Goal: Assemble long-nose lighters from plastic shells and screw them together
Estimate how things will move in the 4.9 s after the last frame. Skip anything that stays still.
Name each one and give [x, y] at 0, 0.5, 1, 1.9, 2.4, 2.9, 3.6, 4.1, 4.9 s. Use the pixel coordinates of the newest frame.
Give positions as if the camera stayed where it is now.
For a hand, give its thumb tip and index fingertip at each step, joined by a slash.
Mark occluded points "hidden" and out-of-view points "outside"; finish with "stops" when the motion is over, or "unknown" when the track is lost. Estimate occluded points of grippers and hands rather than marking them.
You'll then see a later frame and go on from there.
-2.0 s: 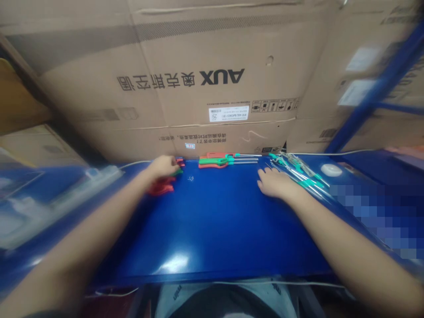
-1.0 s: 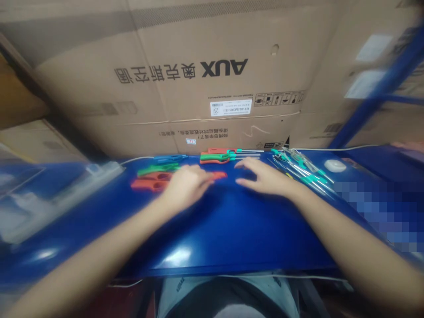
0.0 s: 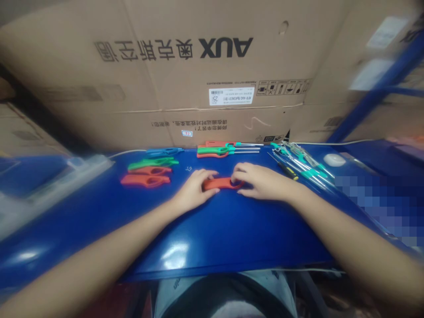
red lighter shell half (base): [221, 185] [222, 183] [231, 199] [227, 200] [226, 198] [226, 200] [222, 200] [217, 203] [217, 202]
metal lighter nozzle with green tip and wires: hidden hidden hidden hidden hidden hidden [291, 146] [252, 177] [247, 184]
left hand: [218, 190]/[219, 175] [218, 190]/[218, 173] [217, 189]/[218, 174] [219, 196]/[225, 191] [216, 193]/[220, 191] [214, 195]/[223, 191] [217, 206]/[226, 195] [214, 198]/[212, 179] [218, 203]/[214, 194]
right hand: [241, 191]/[238, 186] [240, 180]/[242, 181] [243, 185]/[246, 188] [237, 191]/[237, 191] [235, 192]/[232, 191] [289, 165]/[284, 162] [287, 154]/[289, 152] [243, 180]/[244, 179] [243, 186]/[239, 185]

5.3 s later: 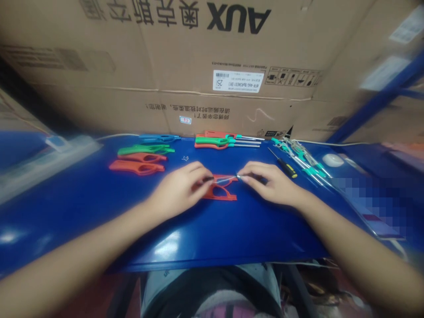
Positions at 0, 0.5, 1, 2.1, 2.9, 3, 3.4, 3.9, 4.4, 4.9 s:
metal lighter nozzle with green tip and wires: [248, 178] [245, 187] [244, 188] [244, 194] [238, 200] [238, 200] [240, 197] stops
left hand: [211, 182]/[212, 182] [210, 183]/[217, 181] [209, 183]/[218, 181] [205, 190]/[213, 193] [205, 191]/[212, 192] [205, 191]/[213, 192] [208, 194]/[216, 193] [214, 196]/[221, 194] [215, 195]/[219, 194] [212, 196]/[216, 197]
right hand: [243, 179]/[237, 179] [243, 188]/[230, 188] [243, 190]/[229, 187] [239, 197]/[238, 198] [238, 201]/[237, 202] [237, 201]/[238, 203] [239, 196]/[240, 199] [231, 196]/[230, 196] [235, 195]/[235, 195] [233, 198]/[236, 197]

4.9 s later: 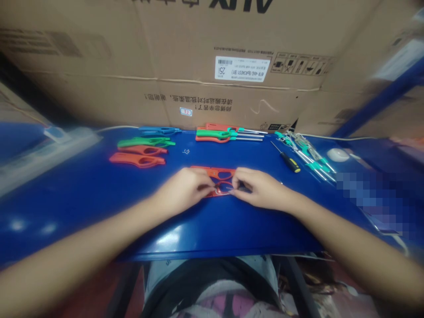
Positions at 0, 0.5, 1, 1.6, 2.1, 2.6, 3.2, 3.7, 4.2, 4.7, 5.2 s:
left hand: [213, 190]/[217, 190] [211, 187]/[213, 189] [211, 188]/[213, 192] [211, 187]/[208, 193] [211, 190]/[209, 192] [210, 197]/[210, 194] [211, 198]/[220, 197] [214, 197]/[221, 198] [213, 196]/[224, 196] [214, 195]/[222, 194] [212, 195]/[229, 190]

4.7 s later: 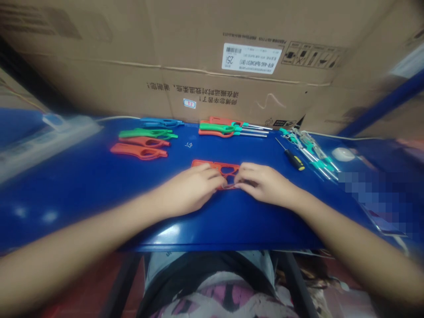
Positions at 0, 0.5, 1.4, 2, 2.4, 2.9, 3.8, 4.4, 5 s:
metal lighter nozzle with green tip and wires: [247, 184] [246, 182] [249, 182] [253, 182] [255, 182] [255, 181] [265, 181] stops
small green plastic trigger: hidden hidden hidden hidden hidden hidden hidden [250, 165] [238, 170]
left hand: [217, 189]/[225, 189] [214, 189]/[232, 186] [216, 188]/[224, 189] [217, 188]/[226, 189] [218, 187]/[228, 188] [218, 185]/[230, 184] [213, 183]/[229, 184] [223, 183]/[228, 182] [223, 183]/[228, 184]
right hand: [237, 185]/[236, 187] [236, 184]/[235, 186] [241, 181]/[240, 183] [246, 182]/[248, 184] [249, 182]/[250, 184] [244, 183]/[239, 179] [307, 149]/[305, 146] [250, 161]/[246, 160] [244, 173]/[245, 175]

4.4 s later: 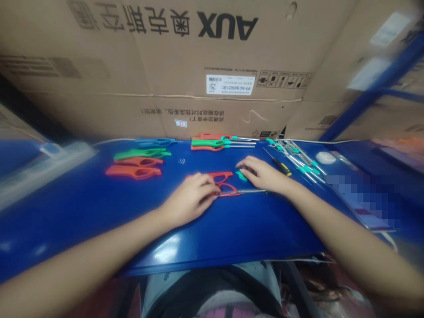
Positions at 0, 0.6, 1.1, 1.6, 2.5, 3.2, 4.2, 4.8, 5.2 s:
red lighter shell half (base): [222, 191] [220, 192] [218, 194] [215, 194] [213, 196] [213, 196] [217, 198] [219, 195] [221, 195]
small green plastic trigger: [241, 176] [229, 182] [222, 189] [222, 191] [219, 192] [219, 192] [219, 194] stops
right hand: [241, 172]/[237, 171] [235, 184]/[236, 186] [231, 190]/[230, 193] [232, 192]/[231, 195] [229, 195]/[230, 199] [231, 195]/[231, 199] [230, 200]/[224, 200] [236, 193]/[236, 193] [239, 195]/[236, 195]

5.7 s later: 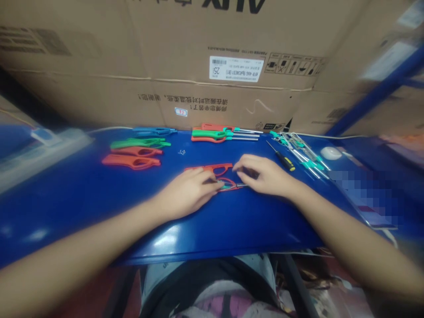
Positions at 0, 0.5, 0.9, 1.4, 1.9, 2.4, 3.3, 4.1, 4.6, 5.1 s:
red lighter shell half (base): [223, 186] [222, 187] [220, 187] [213, 185] [216, 186] [207, 193] stops
clear lighter gas tank: hidden hidden hidden hidden [293, 130] [220, 176] [218, 180] [211, 181] [207, 185] [204, 187]
left hand: [216, 193]/[224, 187] [214, 190]/[228, 174] [212, 191]/[226, 177] [207, 188]/[205, 184] [211, 190]/[207, 186] [219, 179]/[221, 176] [217, 176]/[214, 171] [217, 180]/[214, 175] [216, 178]/[213, 174] [216, 174]/[216, 175]
right hand: [242, 174]/[235, 173] [284, 146]/[282, 139] [291, 146]/[292, 137] [292, 143]/[295, 148] [291, 135]/[292, 137] [223, 187]/[226, 185] [227, 190]/[223, 187] [229, 189]/[229, 189] [225, 193]/[229, 191] [223, 190]/[227, 188]

